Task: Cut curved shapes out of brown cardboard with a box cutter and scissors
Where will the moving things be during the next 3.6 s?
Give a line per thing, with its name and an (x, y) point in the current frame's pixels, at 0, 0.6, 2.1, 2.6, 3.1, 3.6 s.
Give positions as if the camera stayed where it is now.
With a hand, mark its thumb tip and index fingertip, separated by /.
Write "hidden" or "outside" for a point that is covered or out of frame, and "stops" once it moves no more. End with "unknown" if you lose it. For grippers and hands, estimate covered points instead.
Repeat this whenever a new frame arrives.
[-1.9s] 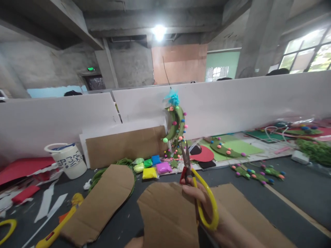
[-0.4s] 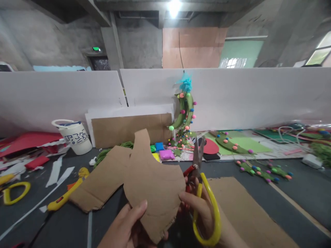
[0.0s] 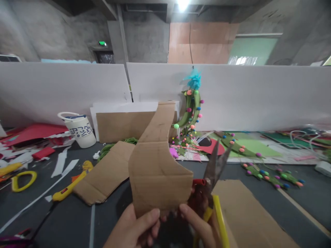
yellow and red handled scissors: (210, 196) hidden (184, 224) (186, 223) stops
curved brown cardboard piece: (156, 169) (136, 154) (162, 163) (164, 165) (159, 165) (165, 165)
left hand: (160, 207)/(159, 217) (136, 187)/(131, 202) (145, 196)/(137, 200) (146, 195)/(140, 199) (149, 194)/(142, 199) (149, 195)/(144, 199)

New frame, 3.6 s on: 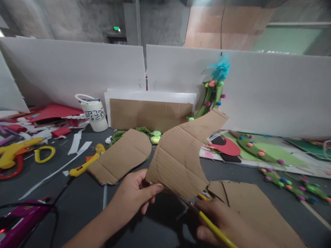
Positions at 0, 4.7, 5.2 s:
curved brown cardboard piece: (180, 157) (179, 170) (181, 173)
small pointed cardboard offcut: hidden (172, 195) (176, 202)
left hand: (163, 184)/(157, 188) (167, 184)/(158, 198) (172, 191)/(162, 204)

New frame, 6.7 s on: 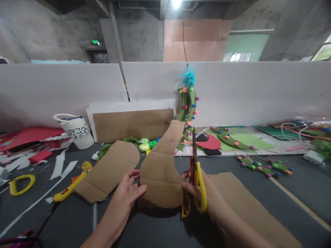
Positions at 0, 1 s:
yellow and red handled scissors: (196, 172) (201, 182)
left hand: (147, 183)/(147, 172) (161, 197)/(158, 178)
right hand: (182, 184)/(187, 178) (181, 187)/(187, 189)

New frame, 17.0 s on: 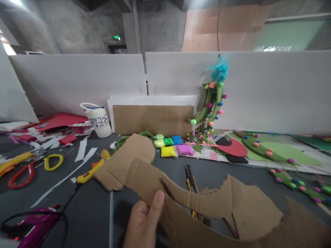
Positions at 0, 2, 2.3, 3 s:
yellow and red handled scissors: hidden hidden (198, 183) (229, 194)
curved brown cardboard piece: (181, 220) (173, 219) (166, 223) (144, 191)
left hand: (161, 190)/(166, 194) (174, 185)/(178, 190) (183, 207)/(186, 213) unknown

